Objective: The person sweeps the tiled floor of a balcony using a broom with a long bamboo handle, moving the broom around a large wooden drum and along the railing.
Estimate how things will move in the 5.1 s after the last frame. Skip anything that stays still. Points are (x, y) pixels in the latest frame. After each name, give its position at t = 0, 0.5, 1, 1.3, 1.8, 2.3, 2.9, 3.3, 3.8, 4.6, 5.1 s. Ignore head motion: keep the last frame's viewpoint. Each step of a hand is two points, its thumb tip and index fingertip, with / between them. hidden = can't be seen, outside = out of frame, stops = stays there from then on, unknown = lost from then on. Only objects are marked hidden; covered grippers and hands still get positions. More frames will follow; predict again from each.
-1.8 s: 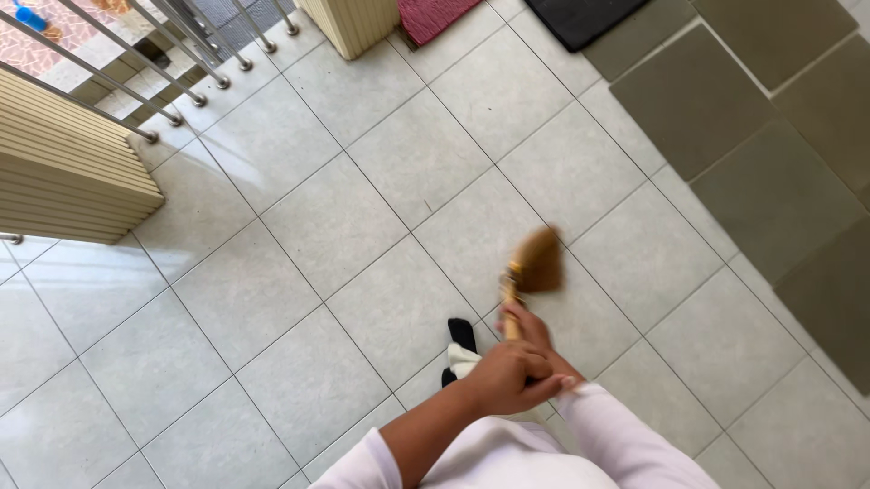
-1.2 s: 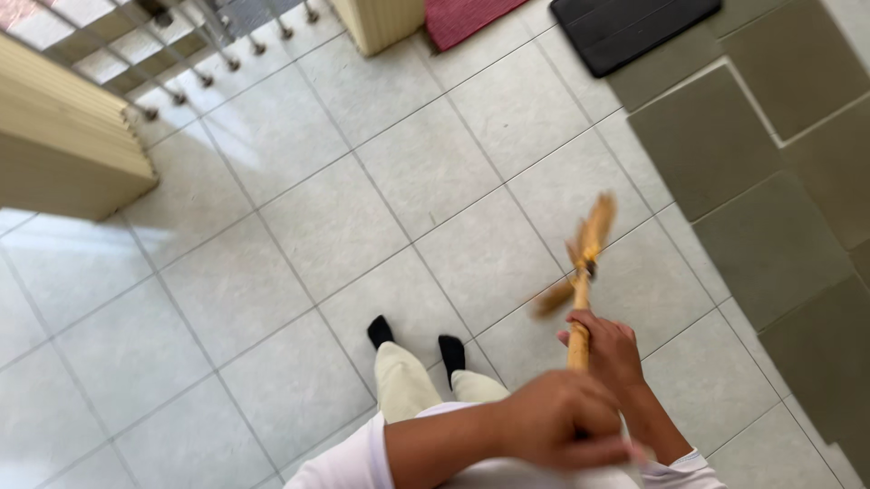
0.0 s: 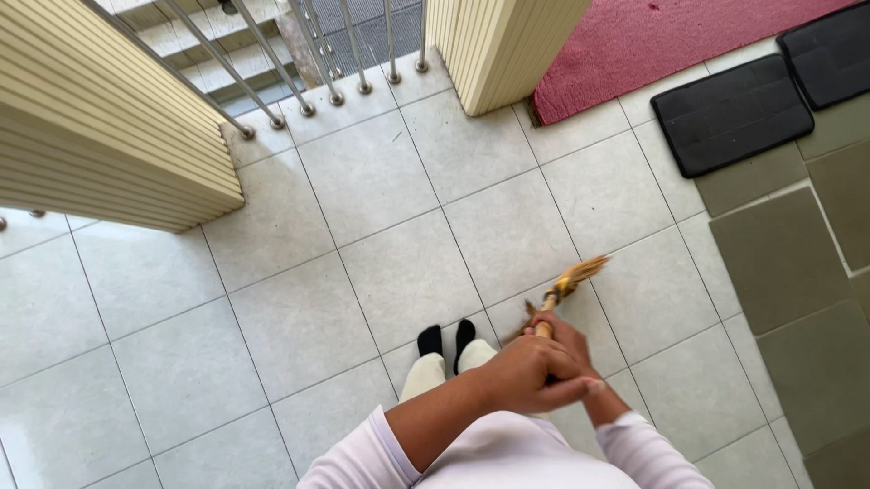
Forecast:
straw broom with bamboo handle: (551, 302) (499, 214) (451, 196) (353, 70) (390, 117) (369, 53) (350, 49) (423, 134) (665, 298) (753, 391) outside
left hand: (593, 392)/(555, 400) (663, 404)/(609, 398) (507, 197)/(481, 222) (439, 174)/(410, 191) (442, 116)/(443, 135) (436, 193)/(438, 196) (427, 131)/(397, 132) (490, 171)/(462, 176) (610, 335)/(572, 306) (734, 340)/(714, 305) (803, 462)/(794, 416)
right hand: (532, 324)/(532, 317) (511, 253)/(505, 261) (474, 217)/(473, 226) (373, 140)/(372, 128) (404, 173)/(404, 171) (382, 134)/(388, 116) (381, 137)/(382, 125) (432, 199)/(439, 192) (579, 307)/(588, 311) (645, 352)/(651, 350) (605, 447)/(607, 454)

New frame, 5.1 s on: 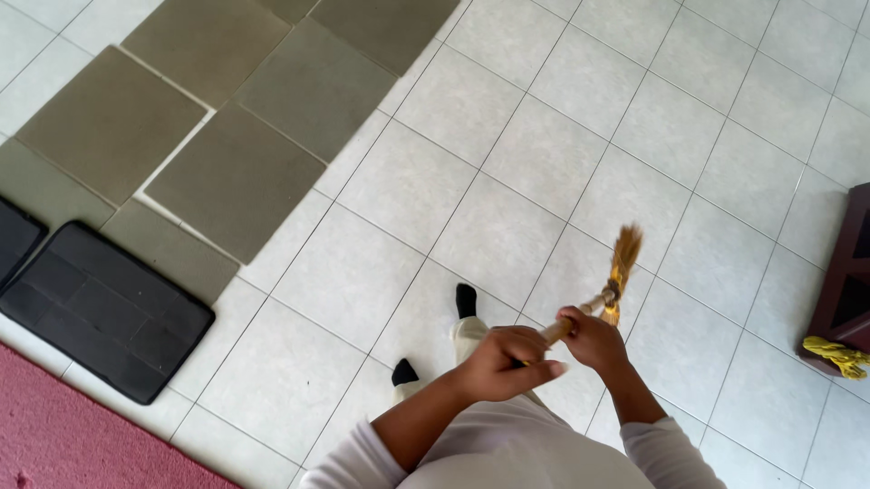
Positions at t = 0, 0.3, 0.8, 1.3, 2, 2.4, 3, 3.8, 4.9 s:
straw broom with bamboo handle: (594, 304) (532, 228) (499, 110) (416, 81) outside outside outside outside outside
left hand: (557, 369)/(513, 374) (571, 295)/(528, 300) (578, 194)/(549, 201) (403, 42)/(380, 65) outside outside outside outside outside
right hand: (559, 328)/(562, 318) (497, 278)/(502, 268) (487, 186)/(490, 167) (404, 142)/(399, 131) (485, 7)/outside outside outside outside outside

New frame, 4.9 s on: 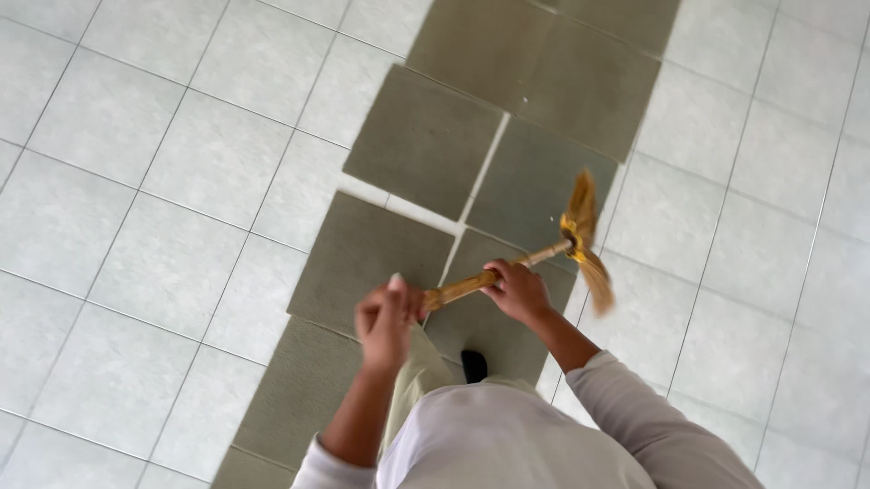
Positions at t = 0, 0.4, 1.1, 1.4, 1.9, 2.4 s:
straw broom with bamboo handle: (527, 261) (318, 212) (547, 52) (407, 69) outside outside
left hand: (397, 282)/(400, 319) (368, 322)/(353, 331) (490, 68)/(475, 101) (462, 93)/(442, 120) outside outside
right hand: (483, 287)/(489, 272) (331, 283)/(327, 271) (511, 126)/(507, 121) (399, 156)/(389, 148) (446, 44)/(443, 43) (268, 38)/(261, 30)

